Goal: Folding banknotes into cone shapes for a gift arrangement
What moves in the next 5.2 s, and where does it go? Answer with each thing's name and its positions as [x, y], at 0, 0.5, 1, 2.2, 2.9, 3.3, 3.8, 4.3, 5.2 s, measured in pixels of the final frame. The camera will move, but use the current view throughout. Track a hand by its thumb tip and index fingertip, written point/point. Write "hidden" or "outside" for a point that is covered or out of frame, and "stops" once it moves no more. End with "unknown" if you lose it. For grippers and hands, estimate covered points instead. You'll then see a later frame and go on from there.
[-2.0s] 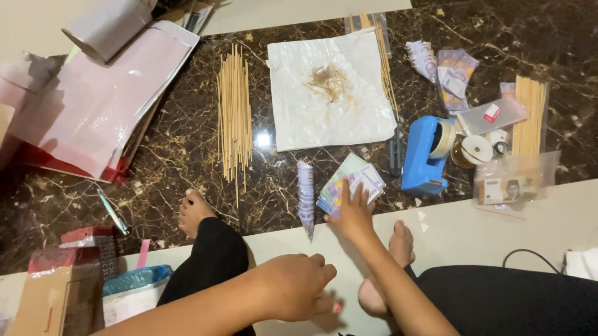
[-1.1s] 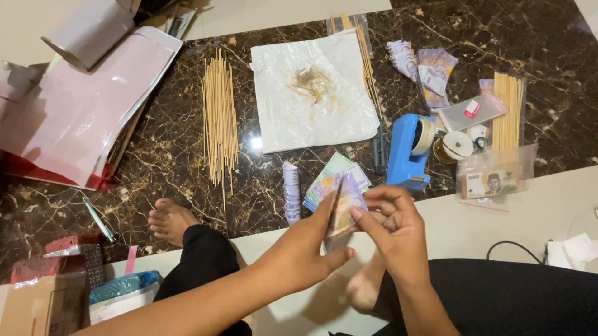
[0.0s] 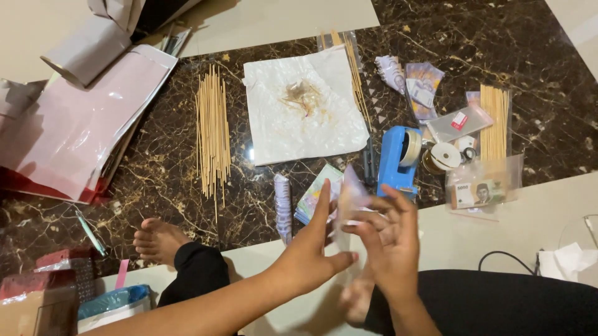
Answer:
purple 10000 rupiah banknote: [348, 217] [320, 203] [327, 191] [358, 206] [359, 214] [363, 216] [344, 209] [344, 218] [343, 212]
left hand: [350, 260]/[324, 182] [315, 214]/[315, 196] [309, 200]/[326, 191] [340, 232]/[341, 202] [334, 223]/[337, 212] [334, 219]/[334, 217] [334, 223]/[335, 207] [342, 243]/[342, 208] [335, 229]/[337, 208]
right hand: [359, 227]/[385, 187] [337, 269]/[339, 245] [362, 238]/[363, 226] [369, 237]/[373, 216] [364, 239]/[360, 215] [366, 232]/[368, 215] [360, 227]/[357, 209] [369, 221]/[368, 216] [362, 217]/[358, 203]

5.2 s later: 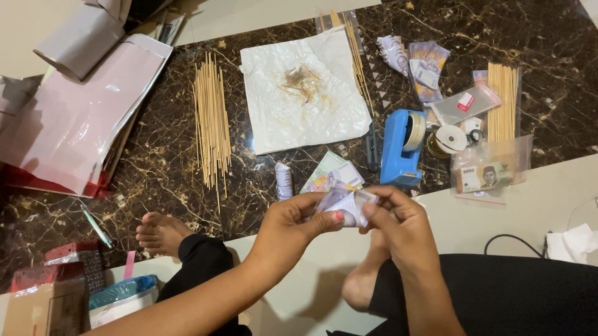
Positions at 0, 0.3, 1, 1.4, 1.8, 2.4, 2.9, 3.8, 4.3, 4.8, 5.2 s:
purple 10000 rupiah banknote: [346, 204] [349, 204] [344, 203] [341, 203] [351, 210] [373, 215] [370, 217] [342, 220] [348, 225] [349, 220] [345, 217]
left hand: [336, 222]/[339, 201] [334, 216]/[336, 198] [335, 215]/[337, 197] [334, 215]/[337, 198] [346, 226]/[351, 201] [350, 248]/[370, 207] [353, 248]/[367, 206] [328, 256]/[342, 244] [336, 248]/[344, 246] [339, 246]/[345, 242] [339, 238]/[341, 234]
right hand: [366, 210]/[362, 195] [392, 204]/[393, 189] [353, 232]/[374, 200] [352, 230]/[368, 200] [355, 239]/[385, 187] [372, 237]/[411, 177] [379, 232]/[420, 171] [371, 254]/[408, 208] [425, 166]/[427, 170] [415, 168]/[416, 170] [415, 180]/[412, 182]

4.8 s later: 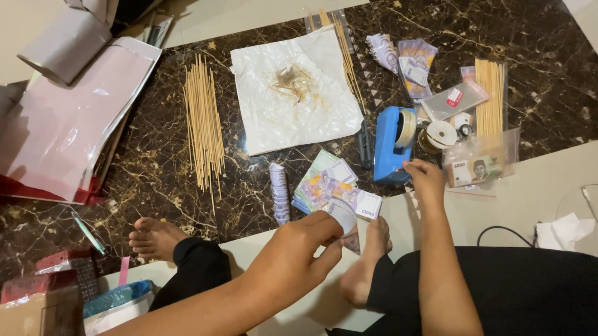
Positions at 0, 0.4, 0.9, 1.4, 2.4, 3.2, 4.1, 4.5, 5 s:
purple 10000 rupiah banknote: [344, 222] [339, 224] [338, 227] [324, 215] [327, 213] [315, 218] [271, 164] stops
purple 10000 rupiah banknote: [354, 199] [354, 199] [354, 199] [354, 199] [354, 199] [354, 199] [354, 199] [338, 190] [333, 177]
left hand: [335, 248]/[341, 245] [334, 240]/[336, 236] [330, 230]/[334, 230] [326, 214]/[329, 218] [324, 216]/[330, 216] [325, 217]/[324, 195] [284, 196]/[282, 170] [292, 204]/[293, 178] [322, 212]/[319, 199]
right hand: [406, 166]/[407, 168] [406, 178]/[404, 180] [394, 188]/[395, 191] [368, 224]/[361, 220] [332, 222]/[350, 174] [347, 221]/[349, 212] [288, 170]/[282, 165] [357, 228]/[359, 198] [370, 198]/[365, 184]

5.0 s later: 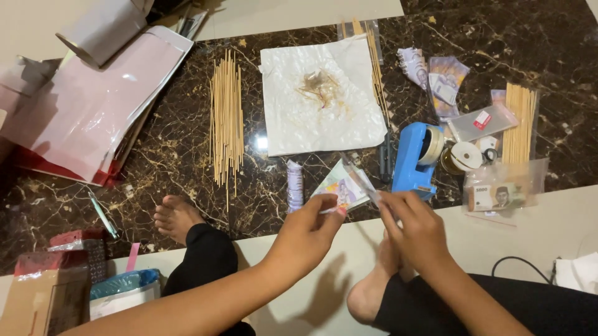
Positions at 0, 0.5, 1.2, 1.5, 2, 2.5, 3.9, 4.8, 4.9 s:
purple 10000 rupiah banknote: [363, 183] [367, 204] [382, 220] [389, 216] [401, 227] [393, 223] [382, 228] [376, 224] [377, 224]
left hand: [339, 216]/[336, 204] [336, 218]/[353, 214] [336, 222]/[357, 210] [341, 215]/[363, 208] [363, 244]/[372, 227] [355, 233]/[363, 227] [357, 240]/[363, 224] [354, 229]/[357, 228] [353, 231]/[358, 227]
right hand: [386, 207]/[382, 193] [366, 268]/[360, 256] [384, 250]/[384, 235] [392, 243]/[396, 220] [391, 237]/[390, 212] [387, 247]/[385, 215] [393, 250]/[405, 226] [375, 250]/[383, 233] [375, 251]/[382, 234]

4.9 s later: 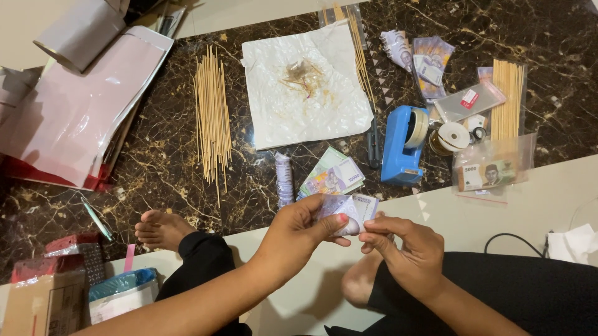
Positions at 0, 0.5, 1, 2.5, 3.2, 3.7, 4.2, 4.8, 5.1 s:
purple 10000 rupiah banknote: [348, 214] [364, 230] [375, 224] [351, 228] [340, 208] [337, 204] stops
left hand: [341, 221]/[347, 217] [353, 249]/[366, 222] [328, 259]/[369, 210] [338, 253]/[343, 252] [334, 225]/[336, 218] [327, 214]/[332, 212] [325, 213]/[330, 212] [329, 210]/[334, 210] [330, 211]/[336, 212]
right hand: [365, 240]/[371, 223] [368, 251]/[385, 208] [374, 250]/[386, 196] [410, 165]/[419, 145] [414, 165]/[412, 165] [408, 178]/[405, 179] [409, 183]/[413, 188] [380, 214]/[367, 215] [357, 216]/[342, 217]

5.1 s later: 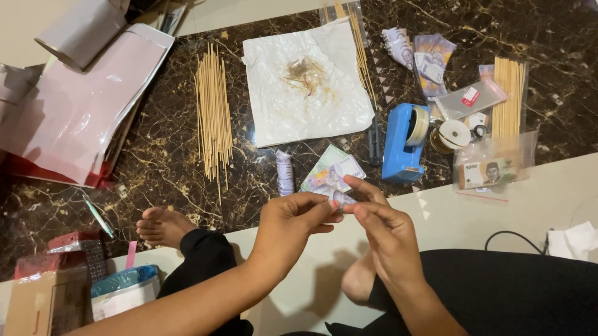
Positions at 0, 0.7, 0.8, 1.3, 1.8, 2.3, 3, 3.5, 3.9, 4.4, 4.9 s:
purple 10000 rupiah banknote: [336, 197] [342, 199] [341, 199] [340, 203] [327, 188] [286, 122] [270, 149] stops
purple 10000 rupiah banknote: [337, 175] [337, 175] [337, 175] [337, 175] [337, 175] [337, 175] [327, 177] [317, 191] [309, 194] [315, 165] [309, 189]
left hand: [330, 207]/[336, 208] [329, 206]/[335, 207] [332, 207]/[338, 207] [339, 226]/[348, 222] [310, 200]/[306, 170] [297, 200]/[289, 166] [302, 205]/[300, 175] [311, 206]/[309, 186] [308, 211]/[311, 191] [334, 230]/[319, 162] [313, 212]/[324, 200]
right hand: [357, 212]/[342, 213] [337, 218]/[341, 194] [341, 217]/[342, 195] [359, 213]/[360, 185] [333, 208]/[339, 190] [295, 141]/[304, 124] [311, 211]/[309, 187] [323, 204]/[329, 201] [330, 192]/[333, 193] [337, 182]/[341, 168] [344, 257]/[338, 244]

